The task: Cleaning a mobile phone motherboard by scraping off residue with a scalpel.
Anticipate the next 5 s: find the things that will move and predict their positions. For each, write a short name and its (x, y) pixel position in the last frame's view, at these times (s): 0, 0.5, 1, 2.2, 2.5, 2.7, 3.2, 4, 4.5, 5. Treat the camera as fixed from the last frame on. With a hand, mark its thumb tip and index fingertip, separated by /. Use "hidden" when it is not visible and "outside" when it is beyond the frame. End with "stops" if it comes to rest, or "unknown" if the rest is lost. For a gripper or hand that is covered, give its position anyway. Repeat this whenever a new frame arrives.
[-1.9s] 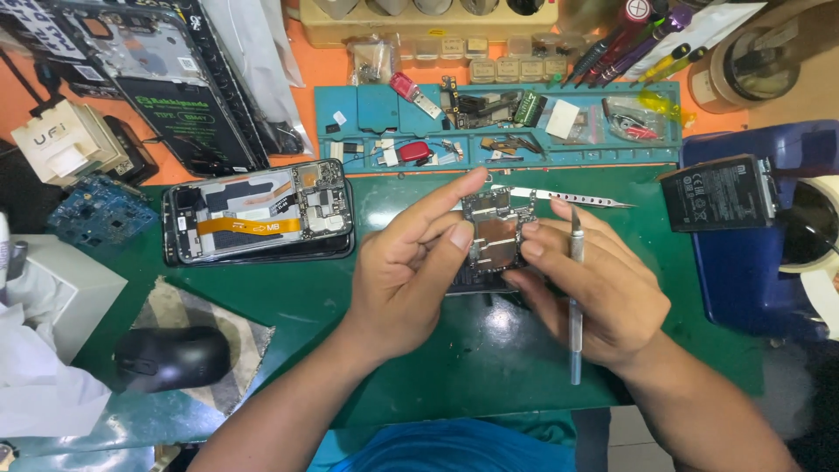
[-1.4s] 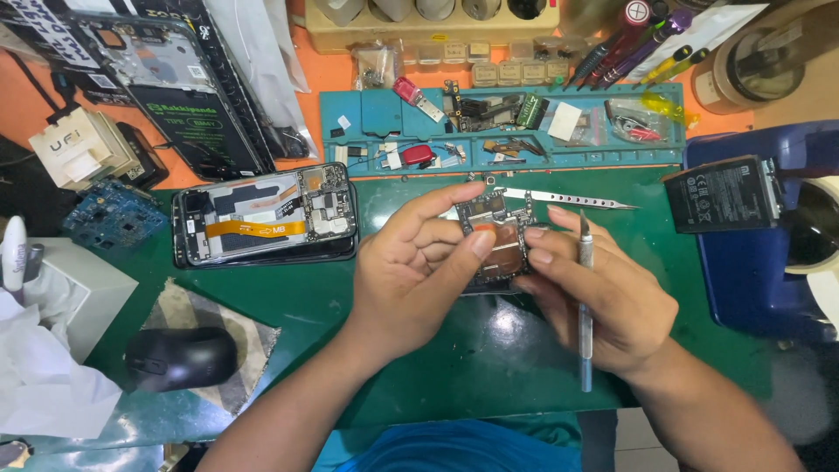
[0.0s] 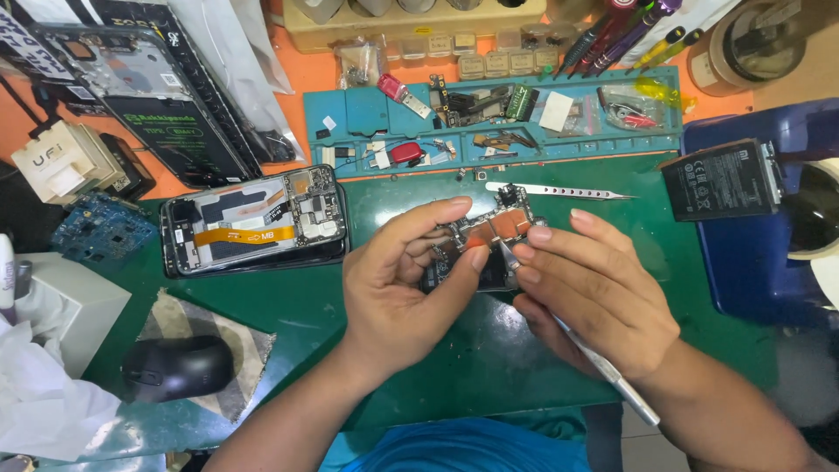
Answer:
left hand: (480, 255)/(461, 205) (482, 256)/(463, 210) (488, 263)/(466, 221) (491, 269)/(466, 226) (492, 271)/(466, 227) (490, 267)/(464, 224) (492, 268)/(467, 226) (480, 259)/(451, 206) stops

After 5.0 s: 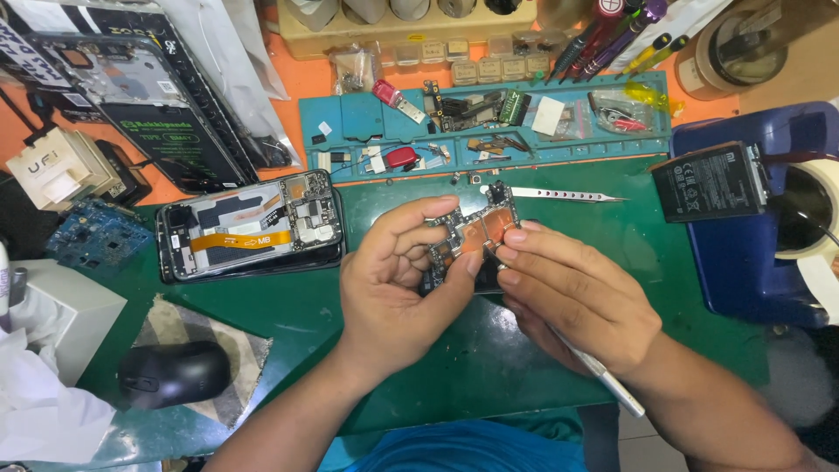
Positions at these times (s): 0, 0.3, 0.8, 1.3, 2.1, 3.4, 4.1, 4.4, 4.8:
phone motherboard with copper shields: (478, 231) (479, 233) (472, 232) (496, 230) (494, 231) stops
silver scalpel: (568, 342) (586, 348) (571, 351) (553, 340) (552, 343) (557, 344) (578, 353) (578, 355) (565, 345)
left hand: (472, 258)/(448, 204) (472, 257)/(448, 193) (448, 230)/(448, 186) (475, 260)/(468, 224) (478, 264)/(462, 233) (477, 264)/(463, 240) (474, 257)/(461, 190) (475, 253)/(456, 203) (468, 249)/(450, 215)
right hand: (511, 305)/(504, 278) (526, 305)/(518, 281) (510, 317)/(508, 296) (501, 299)/(498, 281) (500, 300)/(494, 280) (505, 299)/(499, 276) (513, 312)/(512, 286) (515, 312)/(512, 286) (514, 298)/(504, 278)

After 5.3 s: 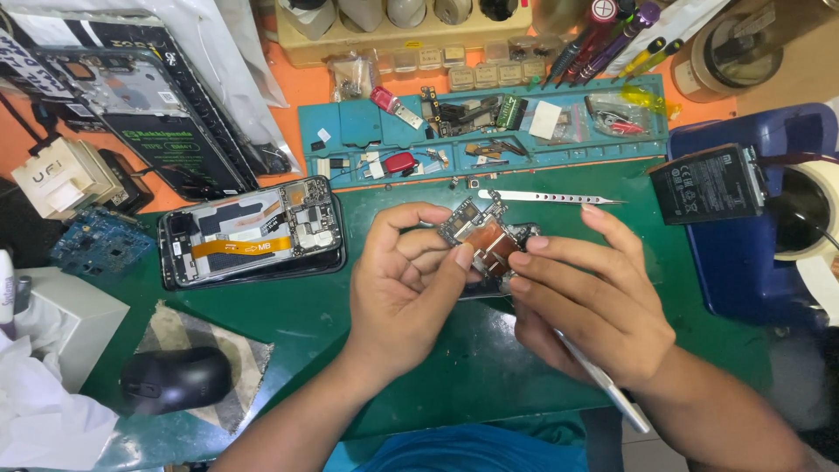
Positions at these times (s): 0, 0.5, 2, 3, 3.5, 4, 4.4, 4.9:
phone motherboard with copper shields: (486, 239) (485, 237) (435, 212) (450, 209) (460, 218) (463, 220) (463, 221) (456, 217)
silver scalpel: (577, 353) (571, 344) (577, 232) (570, 198) stops
perforated metal tweezers: (549, 198) (549, 198) (549, 198) (652, 245) (611, 330) (573, 325) (573, 326) (680, 293)
left hand: (466, 254)/(445, 220) (462, 251)/(441, 221) (431, 221)/(411, 198) (438, 228)/(421, 207) (453, 239)/(433, 220) (456, 243)/(432, 221) (459, 243)/(436, 224) (446, 237)/(427, 209)
right hand: (520, 298)/(515, 283) (515, 304)/(509, 288) (565, 247)/(584, 245) (583, 250)/(597, 214) (541, 295)/(557, 285) (510, 294)/(517, 284) (515, 294)/(518, 283) (632, 273)/(615, 273)

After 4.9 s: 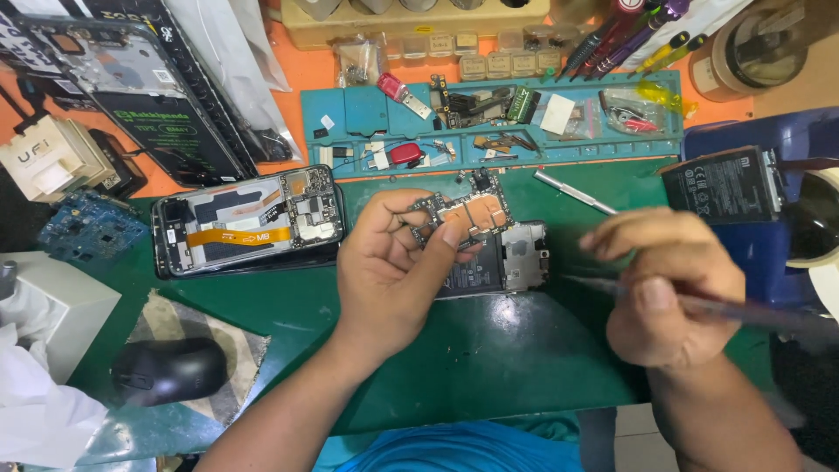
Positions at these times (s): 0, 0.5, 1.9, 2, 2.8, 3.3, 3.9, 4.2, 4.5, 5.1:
phone motherboard with copper shields: (464, 215) (465, 223) (499, 248) (503, 252) (492, 256) (506, 257) (495, 254) (495, 257) (493, 262) (490, 263)
perforated metal tweezers: (701, 305) (562, 204) (576, 199) stops
left hand: (453, 236)/(434, 205) (454, 240)/(435, 213) (482, 259)/(472, 233) (488, 260)/(479, 237) (486, 261)/(494, 233) (504, 278)/(508, 237) (485, 261)/(490, 247) (482, 264)/(479, 246) (495, 264)/(495, 244) (474, 252)/(484, 254)
right hand: (648, 280)/(629, 279) (563, 216)/(567, 195) (508, 293)/(562, 195) (511, 285)/(542, 211) (514, 291)/(539, 220) (525, 264)/(533, 249) (534, 286)/(543, 192) (504, 290)/(531, 212) (504, 291)/(531, 225) (499, 298)/(528, 222)

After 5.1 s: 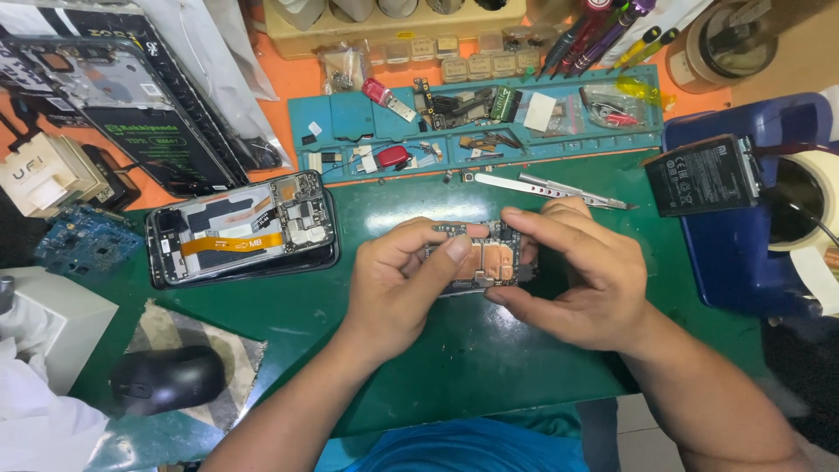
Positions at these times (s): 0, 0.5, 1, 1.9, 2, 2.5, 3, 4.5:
phone motherboard with copper shields: (476, 257) (485, 252) (474, 241) (472, 249) (473, 249) (490, 245) (485, 251) (486, 240)
left hand: (460, 247)/(470, 249) (482, 258)/(493, 237) (449, 250)/(465, 266) (447, 252)/(458, 245) (447, 252)/(454, 241) (483, 271)/(463, 207) (480, 275)/(459, 214) (483, 269)/(456, 200)
right hand: (486, 291)/(510, 215) (526, 256)/(521, 228) (508, 269)/(522, 239) (514, 267)/(524, 244) (514, 267)/(524, 244) (507, 293)/(552, 179) (496, 288)/(528, 207) (495, 268)/(532, 198)

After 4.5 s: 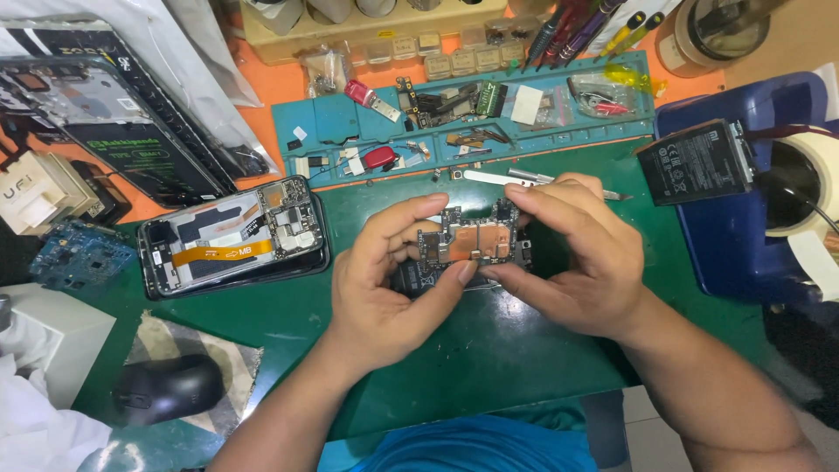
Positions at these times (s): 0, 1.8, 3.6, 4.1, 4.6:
phone motherboard with copper shields: (469, 240) (447, 311) (446, 298) (439, 290) (444, 271)
perforated metal tweezers: (505, 181) (595, 169) hidden hidden (547, 292)
left hand: (468, 270)/(436, 201) (440, 316)/(423, 274) (463, 314)/(450, 269) (461, 310)/(445, 260) (466, 286)/(430, 235)
right hand: (482, 267)/(514, 196) (596, 175)/(604, 165) unknown

